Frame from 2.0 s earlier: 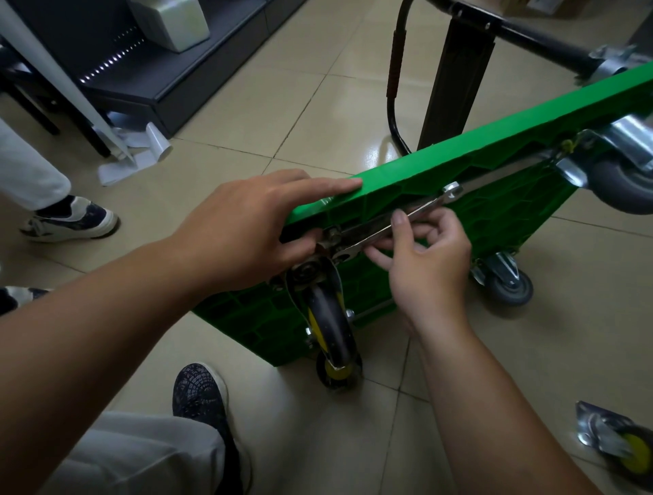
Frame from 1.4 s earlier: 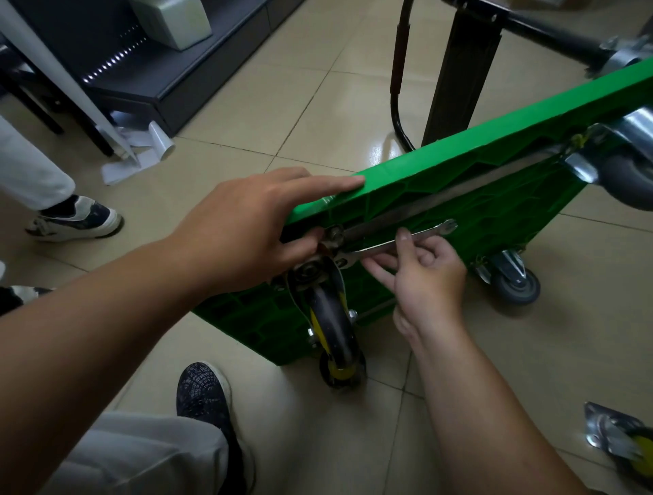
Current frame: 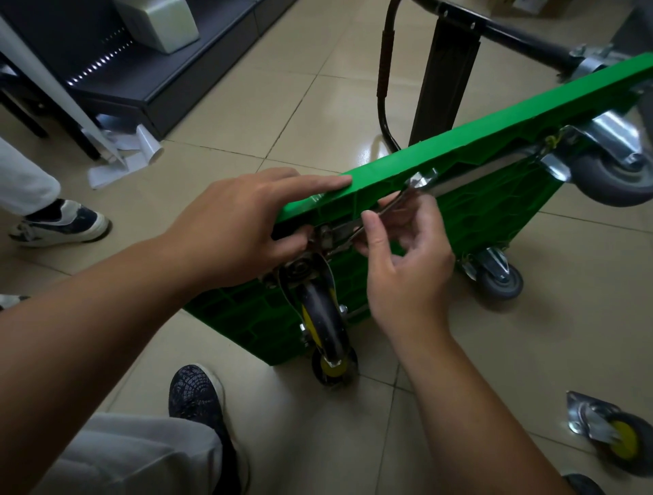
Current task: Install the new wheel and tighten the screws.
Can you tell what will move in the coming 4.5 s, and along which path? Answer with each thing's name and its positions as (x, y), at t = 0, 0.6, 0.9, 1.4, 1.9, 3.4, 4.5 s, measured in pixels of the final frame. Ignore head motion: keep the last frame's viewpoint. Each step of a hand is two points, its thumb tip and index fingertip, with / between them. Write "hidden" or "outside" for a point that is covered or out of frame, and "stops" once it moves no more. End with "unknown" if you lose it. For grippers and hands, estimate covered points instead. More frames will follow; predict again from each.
silver open-end wrench: (383, 212) (372, 199) (386, 208) (385, 235) (379, 242) (383, 208) (380, 242)
green handcart with black handle: (454, 209) (445, 210) (448, 207) (424, 204) (418, 211) (453, 211) (420, 213)
right hand: (371, 212)/(383, 209) (358, 201)/(369, 196) (378, 205)/(387, 208) (386, 226)/(392, 233) (384, 233)/(383, 233) (372, 207)/(381, 211) (384, 231)/(381, 230)

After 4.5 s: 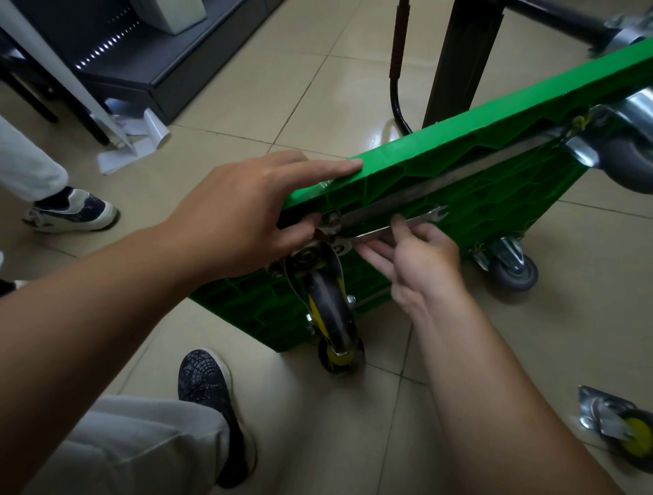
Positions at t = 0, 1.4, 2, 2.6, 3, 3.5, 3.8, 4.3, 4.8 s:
silver open-end wrench: (390, 230) (390, 195) (393, 198) (396, 200) (394, 211) (455, 172) (400, 137) (339, 164) (318, 168)
green handcart with black handle: (434, 199) (464, 198) (459, 198) (462, 198) (449, 194) (413, 228) (384, 245) (473, 206) (450, 198)
left hand: (316, 216)/(355, 154) (313, 213)/(353, 155) (313, 212)/(352, 153) (313, 213)/(352, 152) (313, 214)/(351, 154) (316, 214)/(355, 152) (301, 218)/(349, 156) (301, 222)/(337, 163) (293, 220)/(334, 177)
right hand: (394, 218)/(391, 218) (379, 195)/(390, 189) (380, 198)/(392, 198) (388, 194)/(396, 194) (397, 200)/(399, 202) (455, 162)/(460, 159) (386, 134)/(399, 121) (326, 169)/(339, 153) (311, 172)/(323, 168)

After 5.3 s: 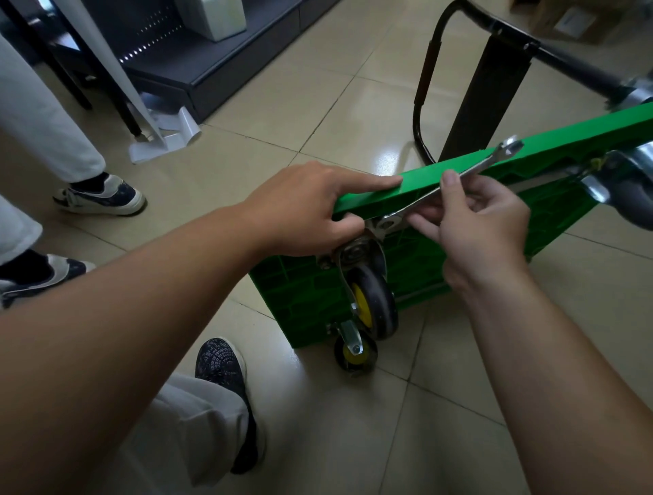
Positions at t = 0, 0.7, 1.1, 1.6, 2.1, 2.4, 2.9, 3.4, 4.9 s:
silver open-end wrench: (445, 187) (482, 126) (421, 168) (423, 168) (432, 166) (430, 167) (360, 191) (323, 198) (344, 311)
green handcart with black handle: (423, 250) (436, 238) (412, 252) (400, 259) (412, 250) (419, 247) (480, 237) (451, 236) (420, 247)
left hand: (357, 211)/(402, 170) (356, 208)/(402, 172) (370, 198)/(401, 164) (368, 187)/(400, 169) (364, 189)/(395, 169) (333, 205)/(369, 182) (300, 241)/(348, 182) (298, 238)/(337, 202) (302, 233)/(345, 182)
right hand: (449, 174)/(441, 176) (469, 126)/(470, 121) (412, 171)/(417, 169) (411, 162)/(415, 171) (419, 157)/(420, 166) (422, 163)/(423, 167) (348, 188)/(354, 186) (315, 196)/(325, 192) (351, 291)/(354, 311)

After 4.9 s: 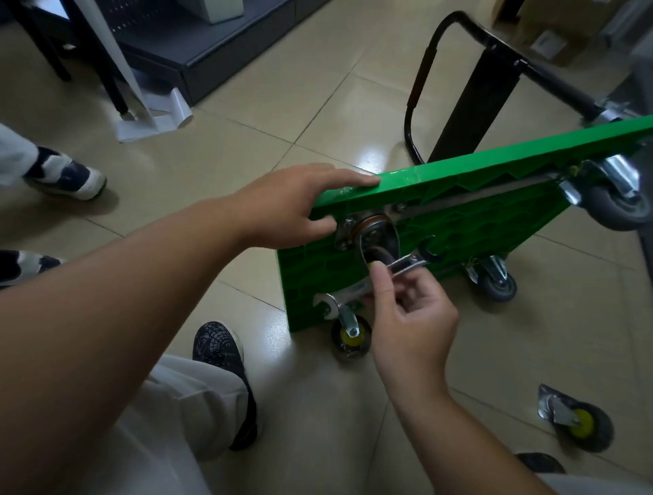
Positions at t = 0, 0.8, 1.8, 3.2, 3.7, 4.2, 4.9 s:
silver open-end wrench: (371, 284) (345, 312) (350, 307) (333, 272) (339, 266) (342, 265) (344, 268)
left hand: (330, 214)/(374, 169) (342, 214)/(375, 177) (348, 210)/(378, 176) (349, 209)/(373, 175) (349, 210)/(375, 176) (353, 209)/(370, 177) (363, 201)/(373, 178)
right hand: (379, 266)/(380, 284) (361, 340)/(357, 325) (350, 334)/(352, 300) (329, 285)/(328, 285) (336, 279)/(340, 267) (345, 270)/(354, 267) (344, 287)/(340, 280)

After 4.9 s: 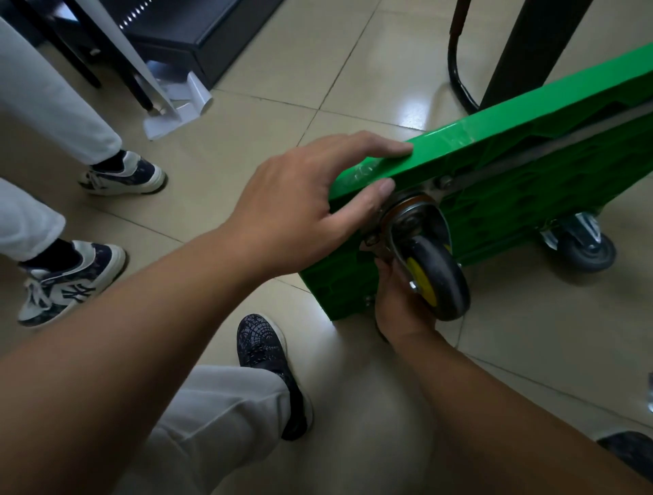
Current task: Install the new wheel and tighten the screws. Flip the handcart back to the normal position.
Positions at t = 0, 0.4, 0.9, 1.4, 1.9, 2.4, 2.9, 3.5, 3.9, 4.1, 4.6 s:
silver open-end wrench: (381, 253) (380, 254) (436, 286) (509, 327) (526, 342) (510, 373) (510, 366) stops
green handcart with black handle: (500, 194) (502, 190) (508, 191) (563, 189) (540, 181) (521, 177) (522, 185) (580, 135) (573, 128) stops
left hand: (385, 180)/(398, 144) (383, 175)/(398, 143) (384, 174)/(400, 140) (518, 233)/(572, 169) (551, 160)/(590, 107) (492, 161)/(538, 115) (501, 167)/(552, 107) (426, 168)/(456, 125) (406, 1)/outside unknown
right hand: (382, 276)/(378, 266) (376, 280)/(376, 263) (406, 303)/(413, 306) (525, 343)/(521, 357) (535, 357)/(531, 352) (516, 396)/(519, 390) (578, 189)/(589, 161) (470, 101)/(472, 137) outside/(470, 13) unknown

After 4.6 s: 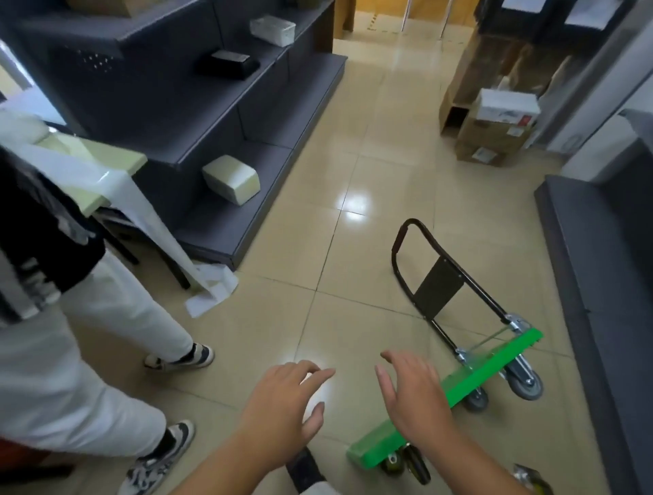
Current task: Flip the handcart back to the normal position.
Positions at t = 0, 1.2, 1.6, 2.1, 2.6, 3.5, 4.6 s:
green handcart with black handle: (454, 393) (454, 393) (454, 393) (459, 371) (462, 379) (483, 392) (486, 294)
left hand: (321, 426)/(332, 387) (467, 218)/(478, 227) (428, 227)/(441, 236) (419, 234)/(418, 229) (464, 242)/(456, 233) (511, 265)/(512, 257) (539, 188)/(540, 185)
right hand: (380, 366)/(382, 355) (474, 239)/(475, 243) (435, 240)/(441, 247) (426, 246)/(431, 252) (393, 249)/(384, 257) (375, 261)/(372, 267) (443, 200)/(447, 200)

